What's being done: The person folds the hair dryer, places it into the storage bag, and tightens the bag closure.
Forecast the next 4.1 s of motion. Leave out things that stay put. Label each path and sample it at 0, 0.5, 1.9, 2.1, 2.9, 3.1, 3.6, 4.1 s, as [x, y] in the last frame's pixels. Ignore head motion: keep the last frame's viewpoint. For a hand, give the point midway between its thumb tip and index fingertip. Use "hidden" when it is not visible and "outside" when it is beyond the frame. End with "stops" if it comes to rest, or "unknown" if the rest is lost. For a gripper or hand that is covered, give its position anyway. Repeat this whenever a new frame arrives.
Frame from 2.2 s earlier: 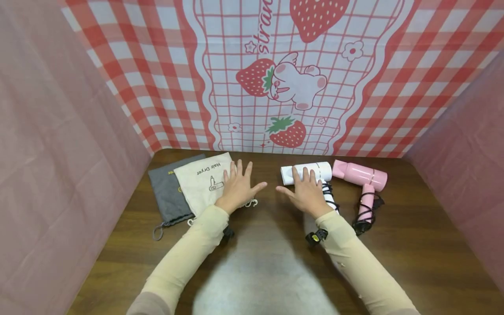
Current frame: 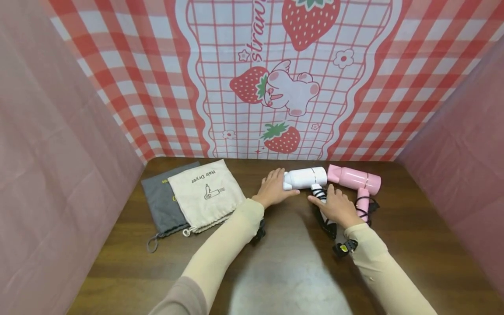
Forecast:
white hair dryer: [313, 182] [313, 182] [307, 186] [305, 184] [297, 178] [295, 177] [290, 178] [282, 180]
left hand: [296, 179] [297, 181] [296, 188] [293, 185] [286, 180] [284, 179] [279, 180] [271, 184]
right hand: [323, 190] [323, 197] [326, 212] [323, 210] [318, 205] [317, 203] [312, 205] [306, 208]

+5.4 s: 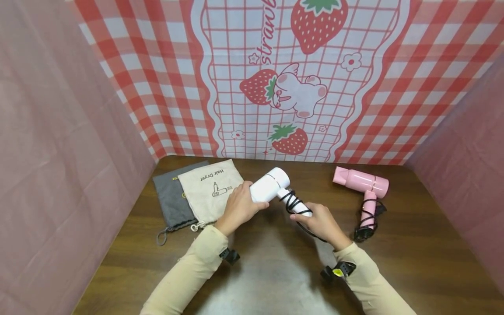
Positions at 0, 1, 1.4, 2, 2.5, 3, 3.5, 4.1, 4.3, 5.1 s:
white hair dryer: [275, 189] [264, 201] [265, 200] [268, 197] [266, 193] [268, 196] [268, 197] [274, 199] stops
left hand: [265, 194] [267, 188] [268, 185] [272, 183] [269, 178] [267, 176] [266, 176] [269, 179] stops
right hand: [300, 215] [291, 222] [292, 221] [294, 220] [292, 214] [289, 207] [288, 205] [291, 203] stops

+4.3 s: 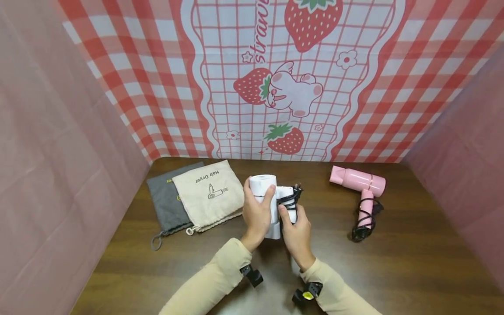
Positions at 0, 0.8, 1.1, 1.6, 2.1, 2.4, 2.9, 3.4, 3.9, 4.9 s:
white hair dryer: [271, 201] [272, 202] [271, 201] [269, 201] [270, 203] [271, 204] [274, 208] [278, 207] [285, 207] [287, 207]
left hand: [266, 180] [267, 182] [266, 181] [265, 181] [263, 182] [264, 184] [263, 189] [249, 194] [233, 204] [228, 211]
right hand: [289, 204] [289, 205] [287, 204] [287, 205] [287, 207] [288, 206] [289, 208] [295, 207] [301, 207] [305, 208]

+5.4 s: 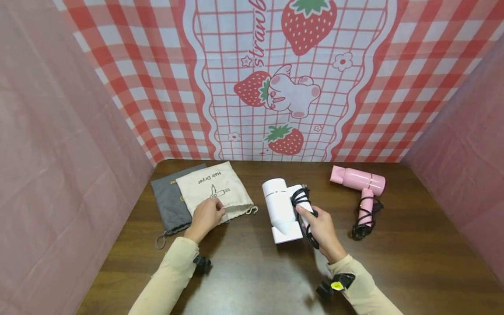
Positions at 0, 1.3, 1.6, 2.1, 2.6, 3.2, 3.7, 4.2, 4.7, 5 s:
white hair dryer: [286, 208] [269, 222] [265, 228] [263, 232] [257, 233] [260, 225] [261, 225] [261, 223] stops
cream drawstring bag: [214, 192] [227, 193] [232, 196] [233, 197] [234, 198] [241, 196] [242, 193] stops
left hand: [229, 210] [249, 190] [256, 193] [261, 196] [267, 194] [261, 200] [258, 208] [256, 203] stops
right hand: [302, 208] [285, 218] [280, 222] [276, 226] [269, 225] [272, 220] [274, 219] [280, 224] [281, 224] [279, 221]

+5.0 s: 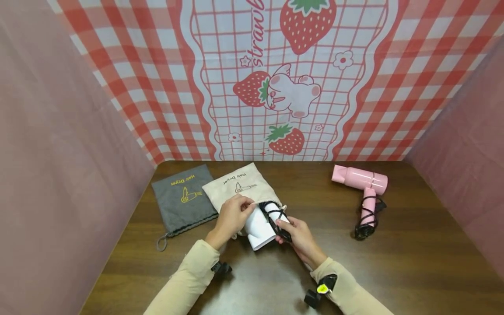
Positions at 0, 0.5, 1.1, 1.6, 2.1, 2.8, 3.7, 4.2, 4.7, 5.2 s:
cream drawstring bag: [242, 193] [243, 197] [245, 202] stops
left hand: [259, 204] [264, 206] [269, 215] [267, 215] [267, 218] [268, 220] [268, 220] [262, 221] [256, 224] [239, 232]
right hand: [280, 222] [269, 214] [262, 208] [269, 221] [286, 220] [289, 216] [271, 217] [273, 215] [282, 212] [293, 209]

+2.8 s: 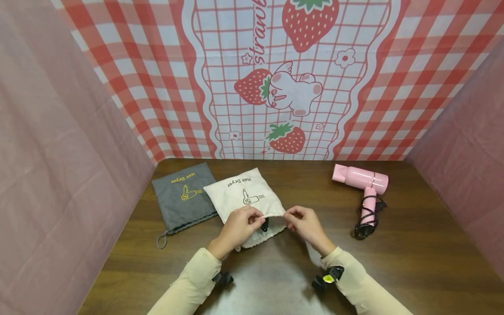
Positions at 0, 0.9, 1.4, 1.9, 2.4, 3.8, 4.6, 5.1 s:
white hair dryer: [264, 225] [264, 225] [264, 225] [264, 225] [264, 225] [255, 220] [272, 194] [277, 197]
cream drawstring bag: [247, 202] [244, 202] [244, 201] [245, 201] [247, 201] [252, 201] [272, 191] [278, 198]
left hand: [269, 219] [268, 218] [263, 220] [256, 222] [239, 230] [228, 222] [246, 182] [248, 197]
right hand: [289, 215] [271, 216] [274, 213] [282, 211] [294, 208] [295, 218] [309, 186] [323, 197]

